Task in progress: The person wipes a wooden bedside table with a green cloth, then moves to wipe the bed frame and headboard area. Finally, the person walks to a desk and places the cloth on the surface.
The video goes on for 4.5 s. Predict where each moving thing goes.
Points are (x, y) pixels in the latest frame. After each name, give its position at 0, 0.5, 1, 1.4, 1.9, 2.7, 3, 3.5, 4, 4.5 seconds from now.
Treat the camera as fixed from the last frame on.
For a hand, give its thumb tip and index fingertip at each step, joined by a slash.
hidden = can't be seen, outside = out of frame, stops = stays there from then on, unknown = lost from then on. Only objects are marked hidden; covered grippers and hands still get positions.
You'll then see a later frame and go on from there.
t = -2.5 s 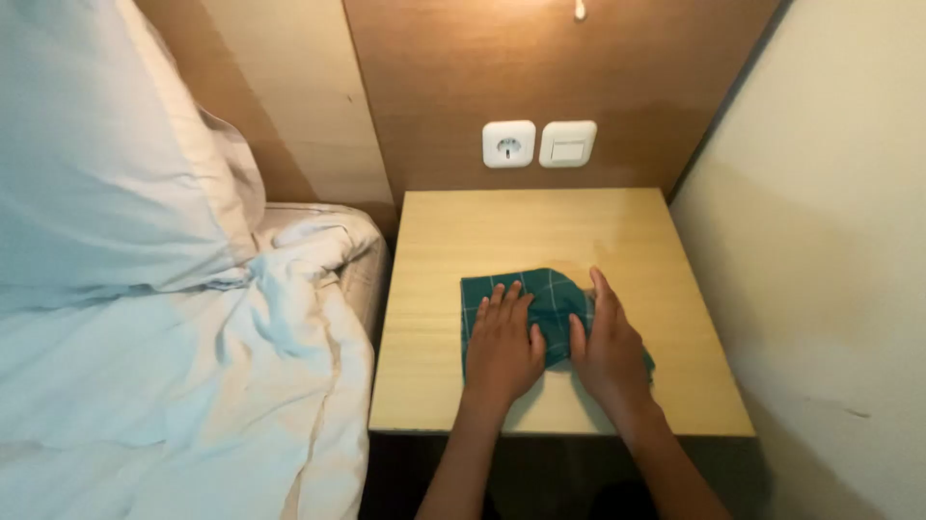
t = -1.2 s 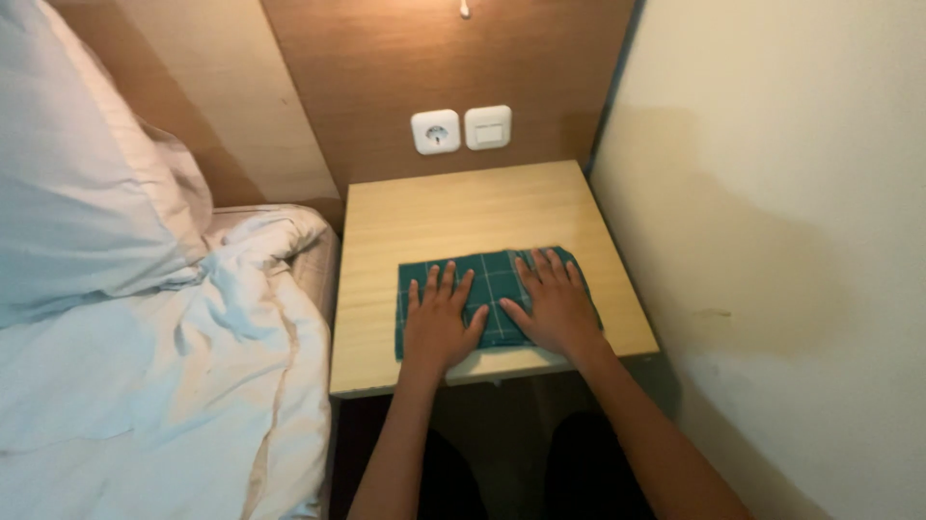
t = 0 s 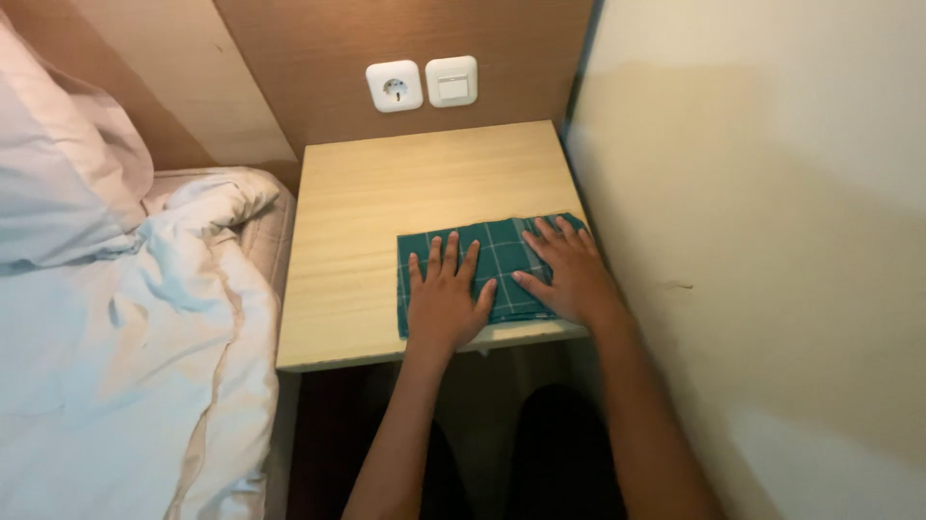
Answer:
green checkered cloth: (499, 273) (502, 284) (503, 272) (503, 271) (460, 280) (425, 302) (422, 297) (409, 299) (404, 307) (391, 271)
left hand: (492, 282)/(472, 240) (498, 295)/(478, 250) (497, 281)/(476, 239) (497, 284)/(475, 241) (449, 291)/(431, 249) (413, 316)/(393, 274) (409, 311)/(391, 268) (397, 311)/(379, 270) (393, 320)/(373, 281) (381, 280)/(364, 244)
right hand: (516, 277)/(530, 232) (524, 289)/(538, 241) (521, 274)/(534, 225) (517, 278)/(532, 226) (470, 287)/(489, 235) (433, 308)/(453, 252) (429, 305)/(452, 250) (416, 305)/(438, 250) (411, 316)/(431, 259) (395, 278)/(417, 227)

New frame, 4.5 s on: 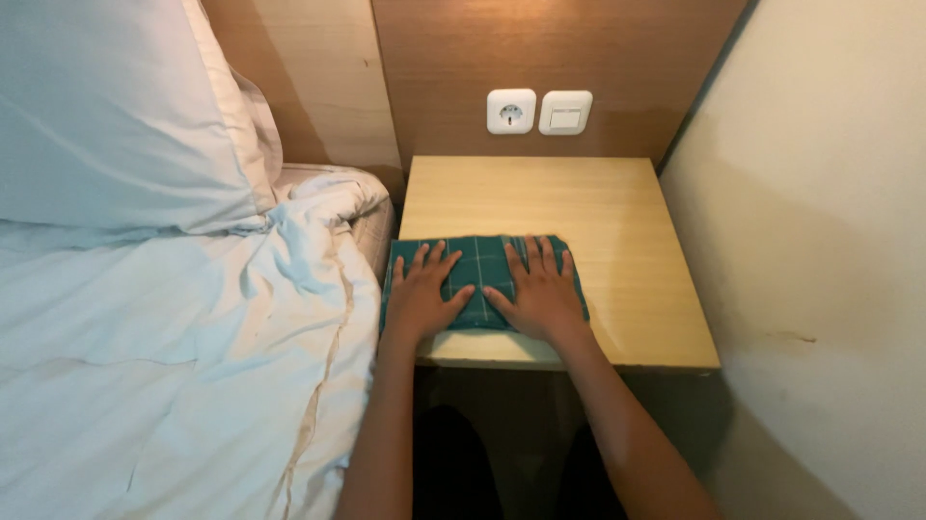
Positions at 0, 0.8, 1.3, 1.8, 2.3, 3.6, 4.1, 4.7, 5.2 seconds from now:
green checkered cloth: (482, 283) (482, 283) (484, 227) (481, 215) (482, 212) (488, 201) (492, 197) stops
left hand: (471, 290)/(456, 252) (472, 290)/(454, 252) (474, 233)/(459, 201) (472, 219)/(458, 188) (473, 217)/(460, 186) (479, 206)/(466, 175) (483, 201)/(469, 173) stops
right hand: (487, 291)/(513, 242) (488, 291)/(511, 240) (489, 233)/(510, 191) (484, 219)/(506, 179) (486, 216)/(507, 176) (491, 206)/(513, 167) (493, 200)/(513, 165) (498, 206)/(519, 165) (493, 194)/(514, 158)

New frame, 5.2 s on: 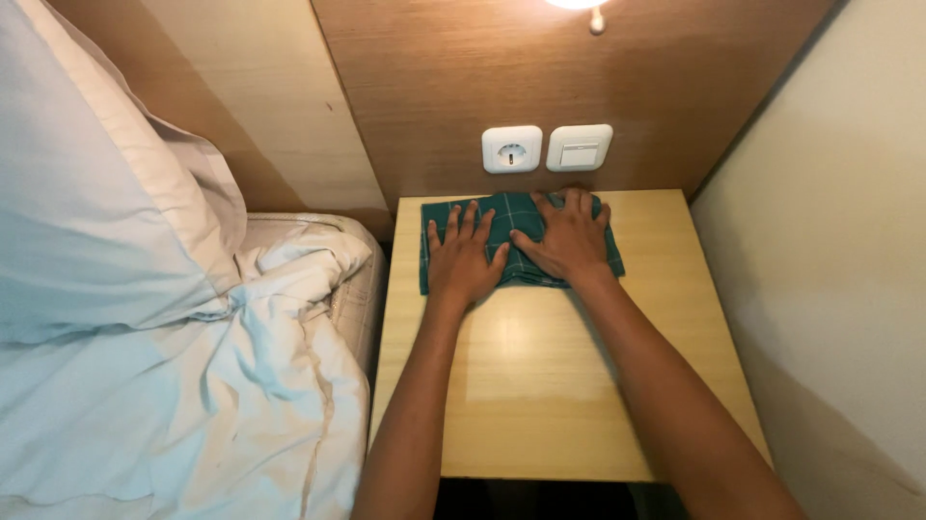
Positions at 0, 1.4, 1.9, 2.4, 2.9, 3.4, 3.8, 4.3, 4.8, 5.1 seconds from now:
green checkered cloth: (517, 240) (551, 253) (572, 268) (589, 248) (598, 258) (614, 242) (616, 239) (629, 287) (646, 339) (651, 336)
left hand: (506, 246)/(488, 209) (541, 259)/(521, 219) (560, 276)/(540, 233) (579, 253)/(560, 213) (587, 264)/(567, 223) (601, 248)/(581, 207) (604, 245)/(583, 205) (617, 296)/(598, 249) (636, 351)/(614, 293) (642, 348)/(622, 292)
right hand: (513, 239)/(537, 192) (553, 252)/(574, 206) (575, 267)/(597, 221) (592, 242)/(612, 199) (604, 253)/(632, 207) (618, 235)/(643, 193) (621, 230)/(646, 190) (639, 281)/(669, 237) (661, 335)/(695, 283) (667, 335)/(701, 284)

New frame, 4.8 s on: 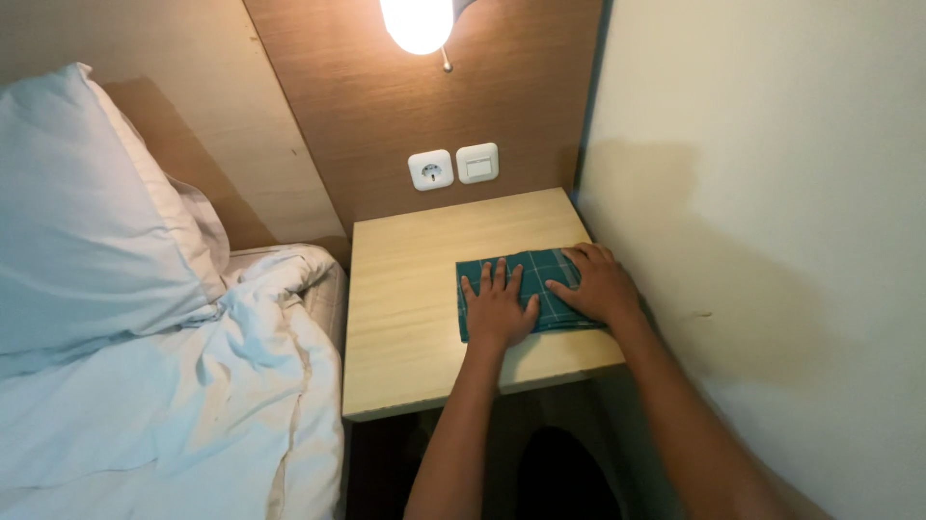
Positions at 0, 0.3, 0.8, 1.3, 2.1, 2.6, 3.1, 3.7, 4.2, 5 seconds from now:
green checkered cloth: (543, 292) (547, 290) (553, 303) (561, 329) (549, 355) (494, 368) (487, 372) (489, 377) (565, 360) (475, 354)
left hand: (535, 298)/(516, 265) (540, 297)/(521, 264) (547, 311)/(527, 275) (554, 337)/(533, 298) (551, 389)/(523, 333) (487, 410)/(467, 354) (479, 414)/(456, 360) (478, 415)/(459, 365) (553, 398)/(537, 346) (454, 357)/(436, 329)
right hand: (551, 286)/(567, 248) (556, 286)/(572, 249) (562, 300)/(580, 262) (571, 324)/(590, 284) (567, 350)/(578, 313) (503, 408)/(513, 340) (503, 407)/(511, 345) (511, 411)/(518, 351) (584, 390)/(595, 328) (476, 351)/(494, 303)

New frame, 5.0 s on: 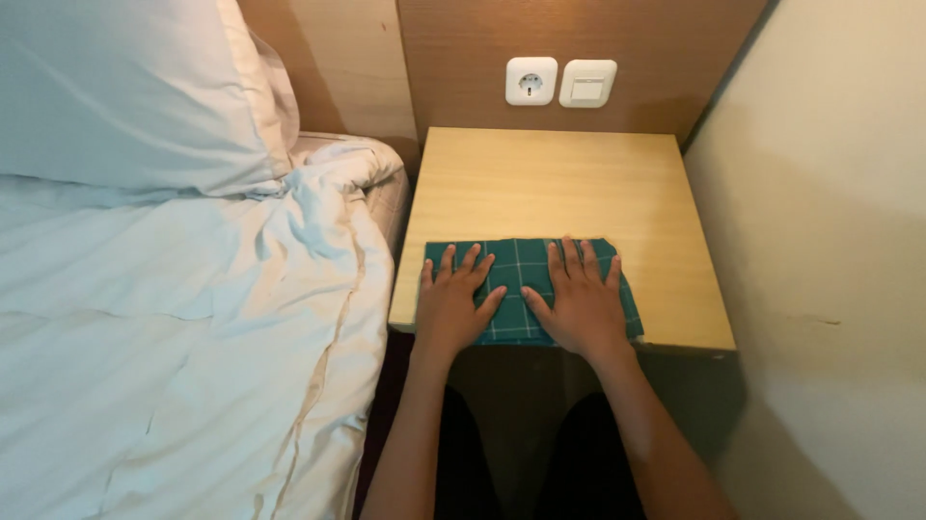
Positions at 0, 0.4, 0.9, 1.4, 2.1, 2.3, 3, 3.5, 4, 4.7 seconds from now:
green checkered cloth: (524, 292) (520, 299) (513, 281) (514, 293) (514, 296) (520, 307) (571, 315) (598, 312) (605, 305) (609, 311)
left hand: (502, 290)/(489, 256) (496, 298)/(484, 261) (493, 280)/(482, 242) (492, 293)/(480, 253) (491, 295)/(480, 254) (497, 305)/(486, 265) (551, 317)/(536, 274) (575, 315)/(563, 272) (582, 306)/(568, 261) (599, 329)/(568, 268)
right hand: (526, 289)/(557, 244) (523, 297)/(553, 249) (516, 279)/(546, 233) (518, 291)/(548, 246) (517, 293)/(549, 249) (523, 306)/(557, 259) (577, 315)/(609, 268) (604, 310)/(639, 266) (609, 301)/(645, 257) (608, 317)/(653, 264)

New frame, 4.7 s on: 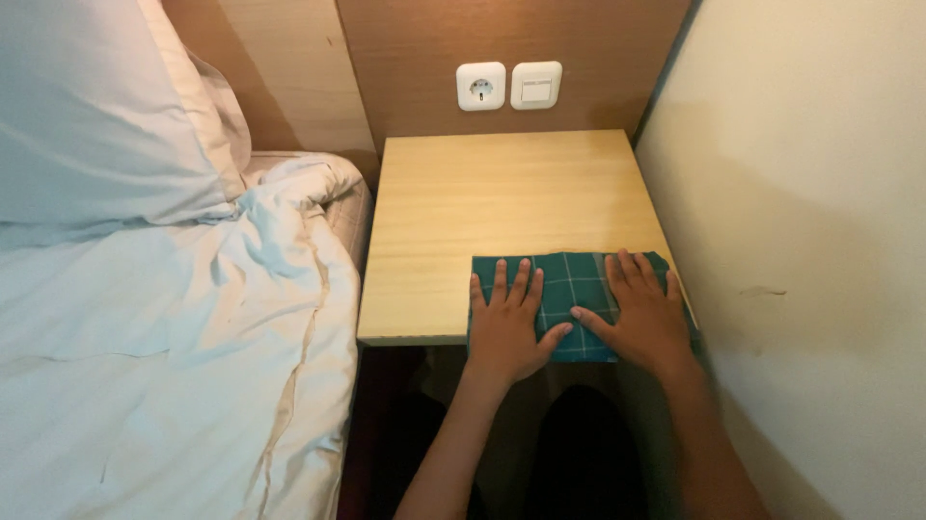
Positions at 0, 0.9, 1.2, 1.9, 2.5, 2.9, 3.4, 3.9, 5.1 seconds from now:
green checkered cloth: (577, 308) (554, 296) (560, 288) (488, 200) outside hidden hidden hidden hidden
left hand: (568, 326)/(534, 269) (545, 301)/(535, 274) (549, 289)/(538, 263) (486, 207)/(468, 180) unknown
right hand: (577, 313)/(615, 257) (561, 293)/(568, 263) (565, 283)/(576, 253) (508, 197)/(517, 165) outside unknown

